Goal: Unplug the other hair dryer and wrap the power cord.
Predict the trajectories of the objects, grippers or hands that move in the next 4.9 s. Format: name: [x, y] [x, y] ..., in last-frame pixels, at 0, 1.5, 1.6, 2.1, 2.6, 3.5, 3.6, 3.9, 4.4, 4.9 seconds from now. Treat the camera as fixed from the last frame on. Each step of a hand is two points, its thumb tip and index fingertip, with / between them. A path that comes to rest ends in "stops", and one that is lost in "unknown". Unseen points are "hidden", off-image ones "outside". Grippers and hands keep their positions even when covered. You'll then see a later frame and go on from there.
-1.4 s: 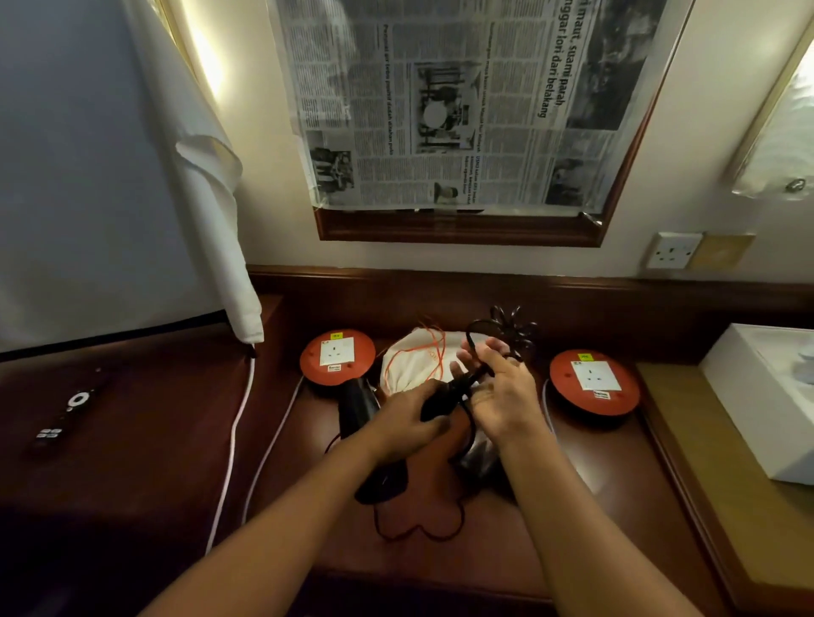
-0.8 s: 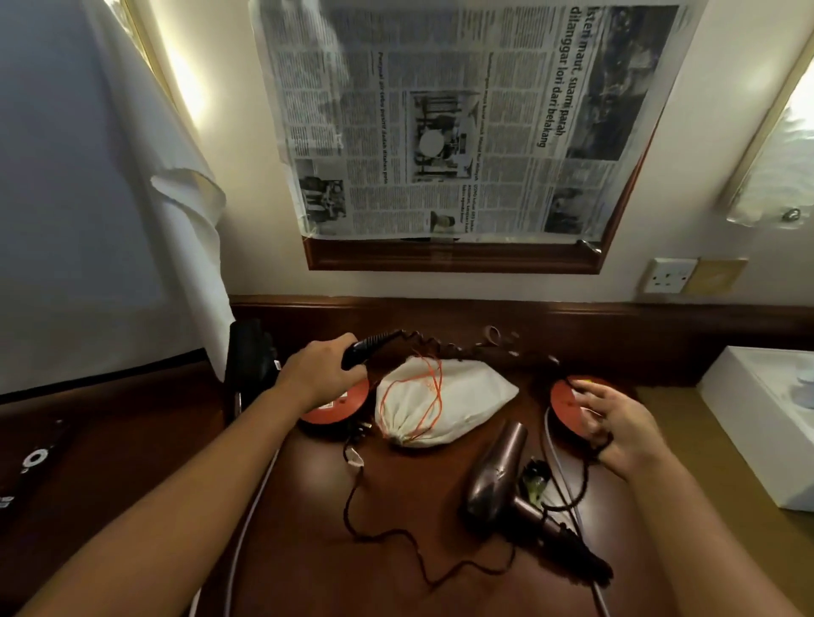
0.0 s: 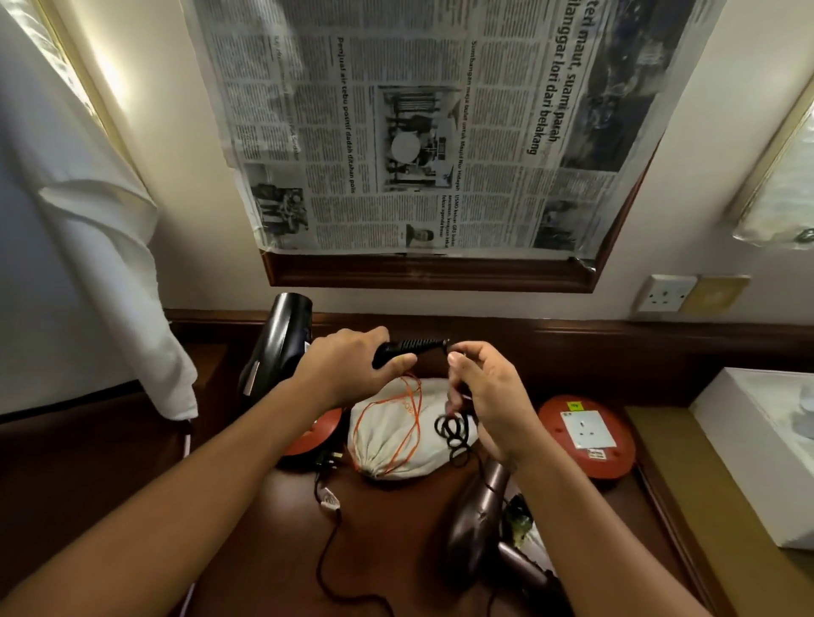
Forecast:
black hair dryer with cord: [282, 350] [276, 352] [271, 354] [266, 384] [263, 376] [293, 363] [290, 362] [280, 356] [258, 354] [255, 374]
left hand: [412, 356]/[381, 350] [439, 396]/[396, 394] [440, 393]/[393, 393] [443, 366]/[396, 379] [434, 349]/[395, 332] [447, 390]/[414, 401] [446, 395]/[414, 405] [446, 412]/[407, 412] [440, 420]/[393, 406] [450, 403]/[397, 396]
right hand: [452, 356]/[445, 350] [466, 359]/[462, 369] [468, 364]/[464, 368] [487, 377]/[474, 354] [481, 407]/[457, 407] [486, 400]/[477, 401] [485, 392]/[481, 392] [487, 371]/[486, 378] [487, 377]/[477, 380] [482, 408]/[479, 402]

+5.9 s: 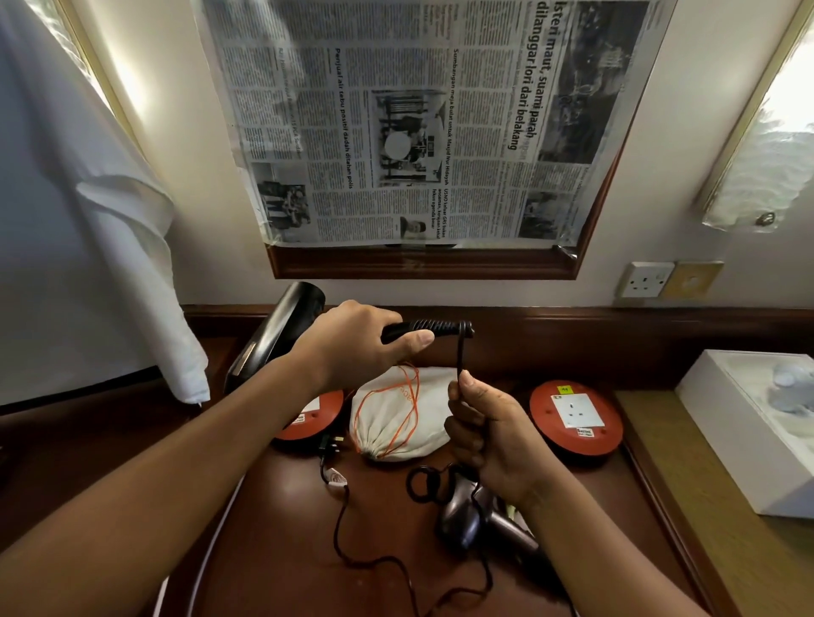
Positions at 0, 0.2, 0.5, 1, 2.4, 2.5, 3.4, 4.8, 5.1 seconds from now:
left hand: [430, 331]/[389, 349] [429, 336]/[390, 356] [425, 333]/[388, 357] [429, 360]/[393, 377] [432, 350]/[386, 354] [430, 345]/[385, 353] [429, 323]/[392, 336] [437, 376]/[393, 375] [435, 378]/[400, 370]
right hand: [460, 373]/[451, 399] [455, 383]/[463, 415] [459, 385]/[453, 394] [458, 358]/[456, 370] [458, 348]/[453, 334] [463, 355]/[455, 335] [453, 391]/[438, 410] [465, 330]/[457, 329] [461, 324]/[454, 321]

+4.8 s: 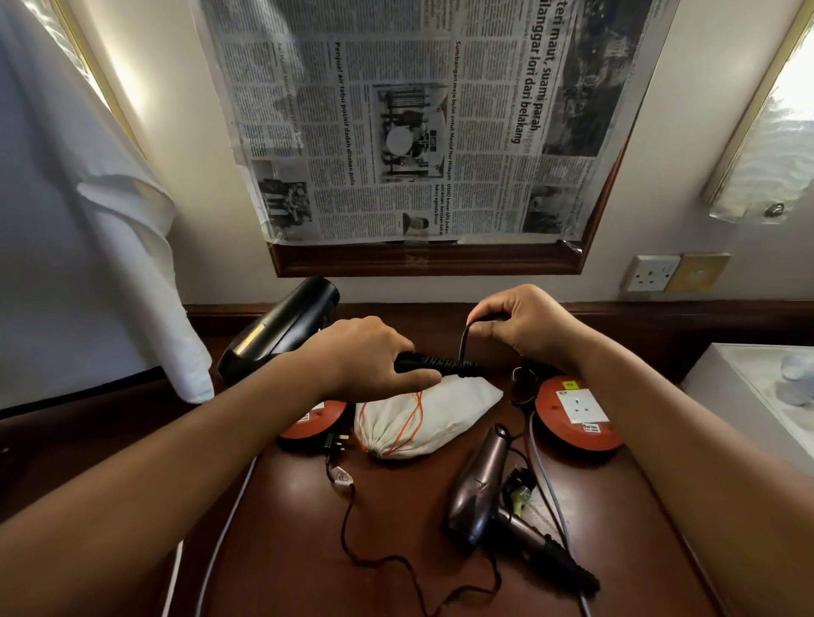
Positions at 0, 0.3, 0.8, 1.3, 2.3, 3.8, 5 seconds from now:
black hair dryer with cord: [284, 331] [282, 337] [277, 346] [278, 344] [285, 328] [283, 337] [280, 333]
left hand: [443, 374]/[399, 373] [441, 376]/[405, 368] [440, 360]/[391, 368] [433, 350]/[388, 359] [436, 326]/[404, 329] [436, 370]/[404, 363] [435, 344]/[406, 333]
right hand: [471, 327]/[463, 326] [467, 321]/[459, 318] [459, 342]/[456, 342] [466, 352]/[457, 362] [456, 371]/[441, 402] [459, 332]/[456, 335] [457, 367]/[445, 368]

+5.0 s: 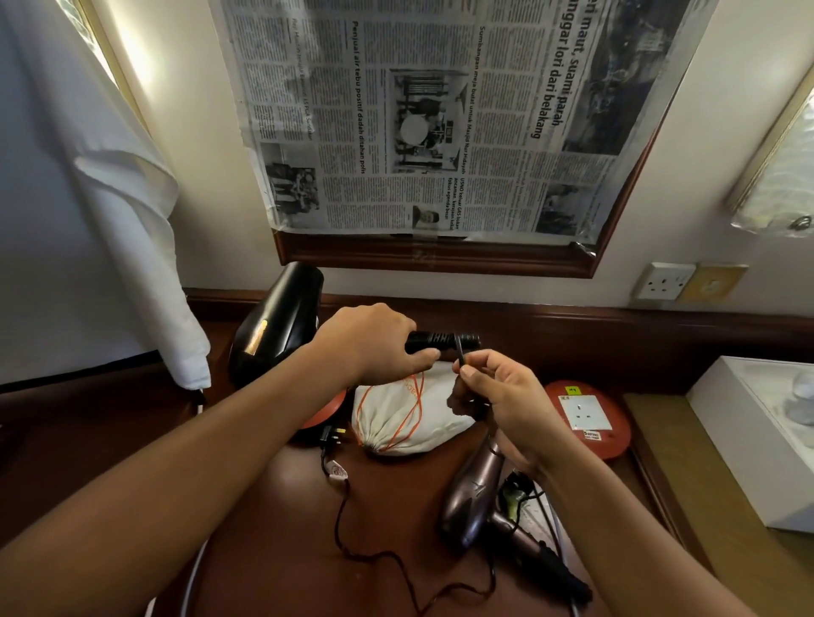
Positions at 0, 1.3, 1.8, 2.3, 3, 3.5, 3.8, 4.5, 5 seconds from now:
black hair dryer with cord: [281, 324] [296, 318] [304, 327] [295, 331] [288, 341] [287, 341] [290, 336] [291, 334] [298, 329]
left hand: [441, 345]/[411, 330] [444, 336]/[410, 342] [449, 369]/[415, 369] [446, 388]/[414, 375] [443, 370]/[407, 369] [439, 361]/[407, 350] [440, 355]/[412, 335] [447, 359]/[410, 358] [450, 362]/[415, 367]
right hand: [462, 369]/[450, 370] [456, 372]/[441, 411] [477, 364]/[472, 369] [476, 335]/[473, 337] [462, 350]/[456, 351] [469, 367]/[464, 372] [453, 374]/[460, 393] [438, 396]/[433, 423] [451, 383]/[455, 411]

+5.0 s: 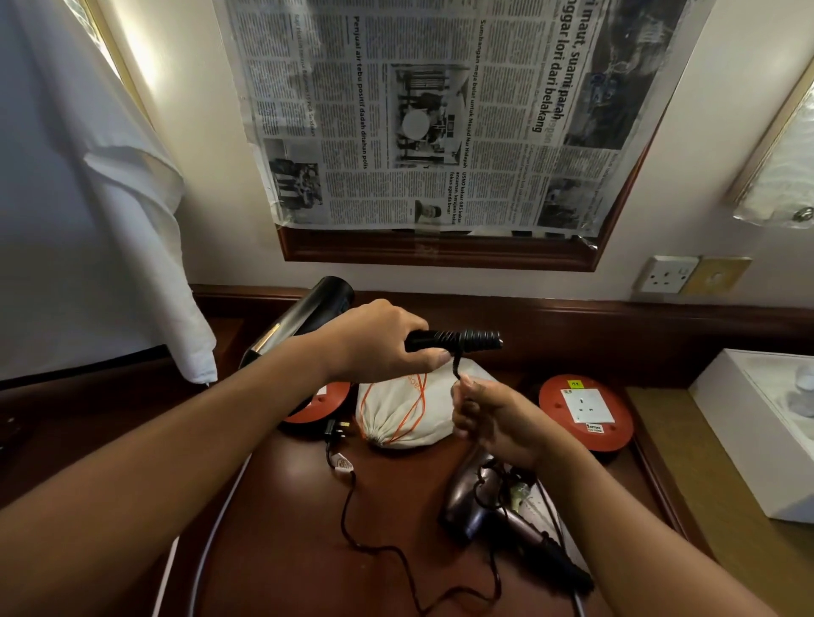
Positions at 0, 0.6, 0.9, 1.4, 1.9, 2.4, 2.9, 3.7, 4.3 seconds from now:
left hand: [453, 352]/[418, 358] [430, 380]/[417, 364] [425, 379]/[416, 364] [433, 383]/[422, 370] [427, 361]/[409, 348] [432, 355]/[412, 345] [441, 348]/[420, 342] [442, 376]/[430, 364] [433, 391]/[424, 378]
right hand: [454, 374]/[458, 401] [473, 326]/[472, 332] [468, 318]/[464, 318] [463, 337]/[461, 342] [466, 376]/[451, 384] [446, 381]/[448, 402] [454, 388]/[436, 416] [476, 378]/[469, 382] [463, 332]/[461, 334]

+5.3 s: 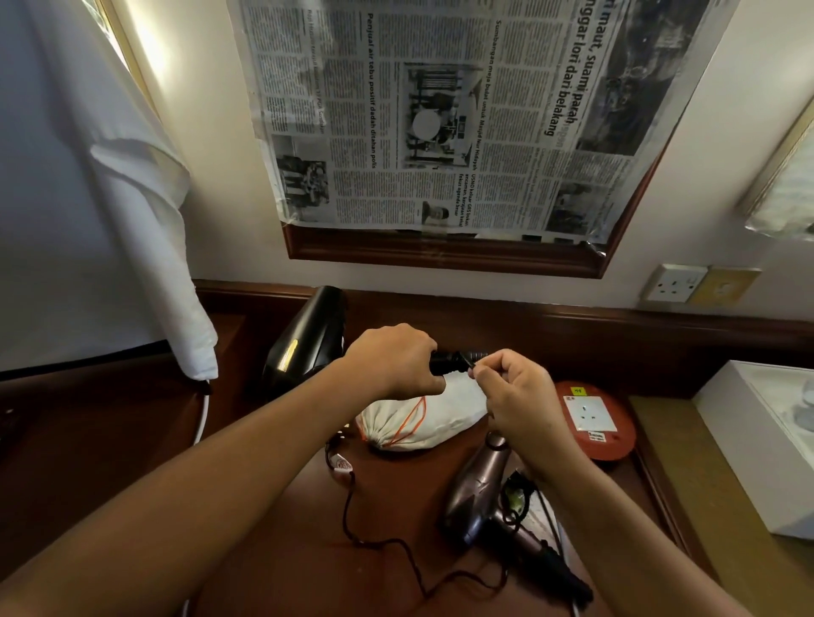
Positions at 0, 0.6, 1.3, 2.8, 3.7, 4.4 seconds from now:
black hair dryer with cord: [309, 342] [312, 336] [311, 334] [338, 349] [373, 371] [361, 381]
left hand: [447, 376]/[429, 365] [449, 371]/[432, 362] [452, 382]/[436, 372] [471, 409]/[453, 386] [369, 341]/[348, 326] [351, 361]/[329, 328]
right hand: [475, 366]/[469, 376] [456, 407]/[441, 416] [475, 394]/[468, 402] [481, 403]/[493, 382] [499, 389]/[506, 363] [491, 383]/[482, 368]

